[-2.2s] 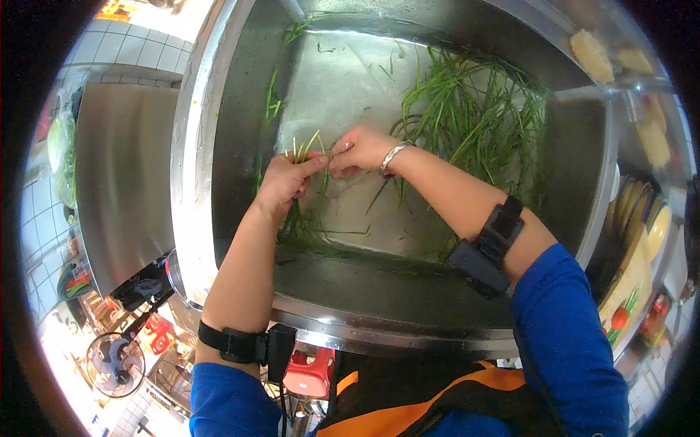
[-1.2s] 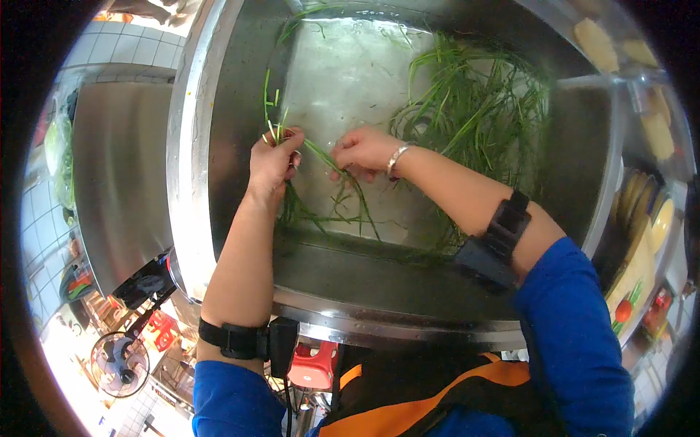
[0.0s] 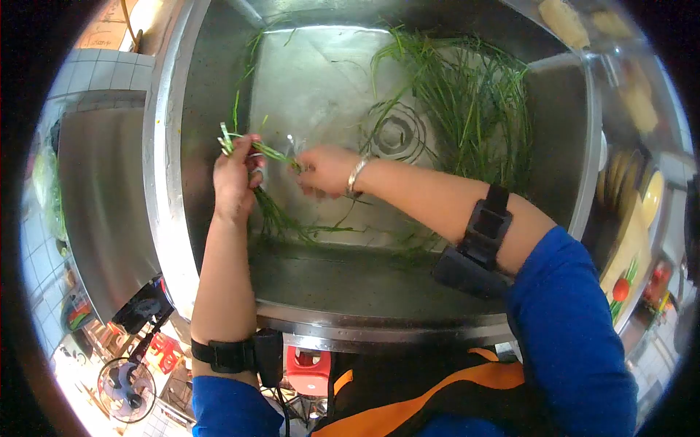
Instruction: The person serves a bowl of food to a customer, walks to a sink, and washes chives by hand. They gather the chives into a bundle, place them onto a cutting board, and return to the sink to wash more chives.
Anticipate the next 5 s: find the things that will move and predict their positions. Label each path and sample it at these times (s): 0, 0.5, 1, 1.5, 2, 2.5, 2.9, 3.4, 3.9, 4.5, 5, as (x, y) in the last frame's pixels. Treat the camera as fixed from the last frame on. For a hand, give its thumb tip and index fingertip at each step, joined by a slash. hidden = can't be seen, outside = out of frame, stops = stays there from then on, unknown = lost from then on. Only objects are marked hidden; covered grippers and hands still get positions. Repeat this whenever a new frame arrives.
large bunch of green chives: (257, 191) (261, 194) (281, 200) (265, 190) (285, 197) (271, 204) (279, 200) (271, 199) (262, 191) stops
left hand: (245, 139)/(255, 141) (253, 135)/(260, 139) (303, 150)/(310, 153) (263, 134)/(265, 136) (301, 162)/(303, 162) (292, 159)/(299, 161) (297, 147)/(297, 143) (286, 144)/(285, 144) (261, 141)/(262, 140) stops
right hand: (302, 182)/(304, 182) (446, 248)/(441, 242) (323, 143)/(331, 147) (347, 150)/(347, 149) (415, 103)/(411, 101) (345, 137)/(345, 133) (311, 149)/(316, 150) (308, 153)/(314, 153) (445, 163)/(444, 159) (364, 186)/(367, 182) (370, 184)/(365, 186)

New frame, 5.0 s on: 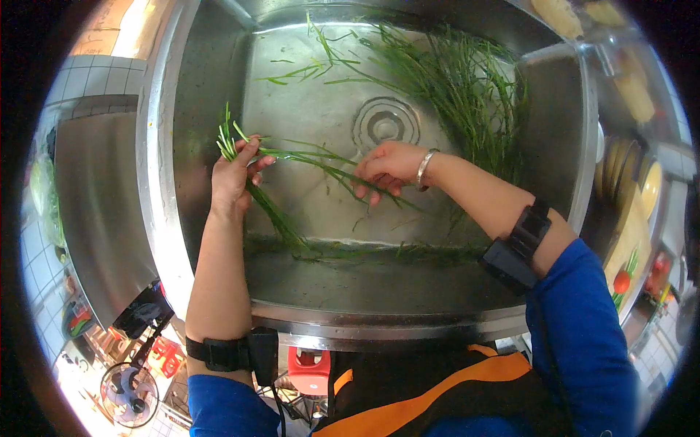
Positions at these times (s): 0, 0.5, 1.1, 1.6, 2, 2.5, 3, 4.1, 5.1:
large bunch of green chives: (257, 191) (257, 192) (263, 193) (264, 195) (271, 206) (283, 212) (266, 210) (265, 215) (272, 204)
loose pile of green chives: (462, 93) (462, 93) (462, 93) (462, 93) (462, 93) (462, 93) (451, 69) (466, 135) (451, 118)
left hand: (255, 139)/(256, 139) (251, 139)/(253, 140) (262, 139)/(267, 138) (262, 143)/(272, 145) (275, 147)/(283, 156) (315, 165)/(317, 171) (287, 153)/(287, 158) (278, 150)/(287, 156) (275, 145)/(285, 152)
right hand: (364, 181)/(358, 184) (436, 210)/(442, 204) (277, 161)/(285, 156) (300, 174)/(304, 184) (440, 219)/(446, 216) (321, 157)/(323, 161) (396, 94)/(397, 80) (486, 149)/(496, 133) (347, 112)/(349, 99)

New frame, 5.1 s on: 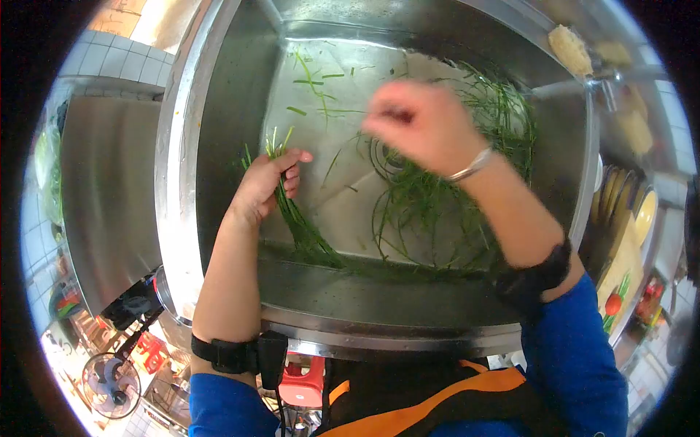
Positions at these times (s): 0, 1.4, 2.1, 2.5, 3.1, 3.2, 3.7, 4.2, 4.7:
large bunch of green chives: (289, 210) (278, 231) (273, 226) (276, 216) (225, 191) (205, 193) (193, 247) (248, 265) (330, 281)
left hand: (298, 152)/(307, 160) (311, 184)/(309, 183) (308, 176)/(303, 174) (299, 157)/(295, 156) (205, 109)/(204, 110) (157, 102)/(158, 105) unknown
right hand: (377, 129)/(380, 118) (381, 117)/(374, 108) (381, 135)/(380, 138) (297, 170)/(299, 170) (354, 210)/(346, 216) (376, 231)/(364, 234) (460, 325)/(452, 307) (463, 376)/(447, 359) (528, 265)/(530, 254)

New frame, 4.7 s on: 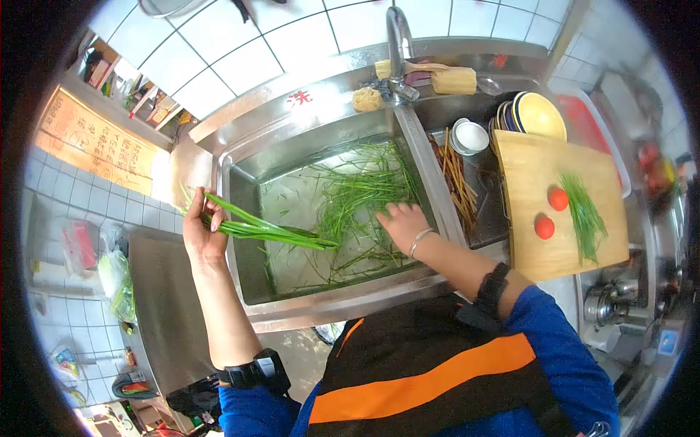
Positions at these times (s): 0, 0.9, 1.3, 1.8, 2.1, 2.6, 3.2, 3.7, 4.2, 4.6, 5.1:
large bunch of green chives: (258, 228) (301, 236) (316, 224) (377, 194) (467, 161) (583, 217) (536, 191) stops
loose pile of green chives: (361, 191) (361, 191) (361, 191) (361, 191) (361, 191) (361, 191) (361, 191) (315, 202) (298, 193) stops
left hand: (196, 190)/(203, 190) (202, 194)/(208, 196) (230, 184)/(238, 181) (333, 149)/(341, 142) (414, 139)/(408, 121) (290, 241)/(295, 237) (345, 257)/(349, 241) (285, 237)/(292, 215) (315, 290)/(318, 285) (304, 262)/(304, 263) (313, 213)/(312, 211)
right hand: (386, 220)/(386, 214) (364, 242)/(352, 235) (386, 237)/(375, 225) (376, 217)/(381, 156) (488, 184)/(480, 173) (584, 191)/(589, 176) (362, 241)/(352, 239) (350, 183)/(340, 172) (372, 251)/(366, 250) (360, 244)/(354, 246) (359, 201)/(358, 198)

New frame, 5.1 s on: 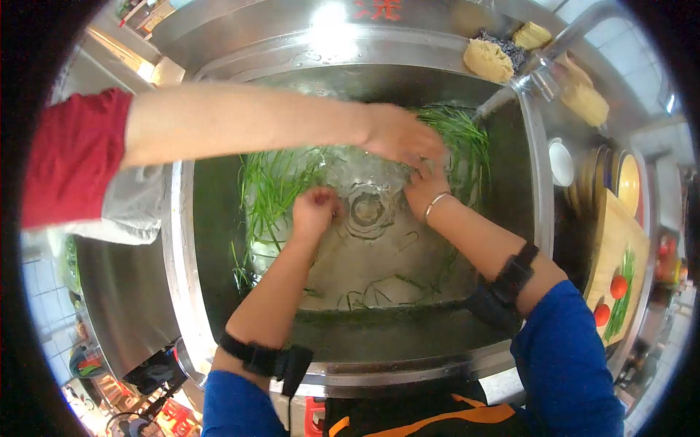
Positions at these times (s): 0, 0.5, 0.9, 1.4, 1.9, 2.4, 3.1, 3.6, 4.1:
small bunch of green chives: hidden hidden (346, 231) (348, 236) (339, 245) (333, 255) stops
left hand: (334, 200)/(332, 195) (348, 264)/(349, 255) (342, 230)/(343, 219) (341, 239)/(347, 240) (343, 242)/(344, 243) (341, 242)/(342, 242) (344, 243)/(341, 241) (341, 246)/(339, 243) (343, 251)/(340, 247)
right hand: (411, 201)/(408, 194) (354, 212)/(352, 219) (345, 235)/(348, 239) (352, 212)/(346, 210) (344, 223)/(351, 229) (377, 193)/(379, 203) (360, 205)/(358, 208) (372, 199)/(373, 198) (380, 231)/(377, 229)

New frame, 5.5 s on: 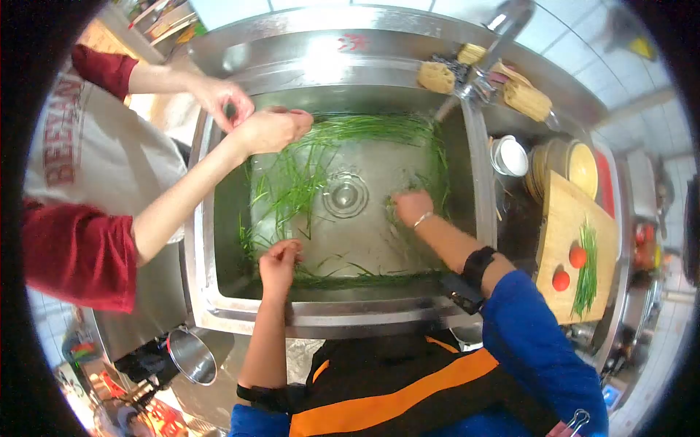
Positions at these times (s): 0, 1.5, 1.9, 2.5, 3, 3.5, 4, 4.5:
small bunch of green chives: (296, 260) (320, 229) (332, 226) (325, 236) (313, 244) (321, 230) (318, 231) (328, 231)
left hand: (290, 242)/(295, 241) (319, 216)/(326, 214) (322, 204)/(327, 204) (324, 211)/(331, 213) (309, 223)/(307, 224) (321, 205)/(325, 207) (328, 206)/(330, 207) (333, 209)/(333, 211)
right hand: (402, 220)/(400, 218) (352, 199)/(350, 205) (336, 217)/(337, 225) (374, 157)/(380, 155) (357, 169)/(359, 169) (360, 190)/(361, 188) (342, 213)/(342, 218) (335, 197)/(336, 199)

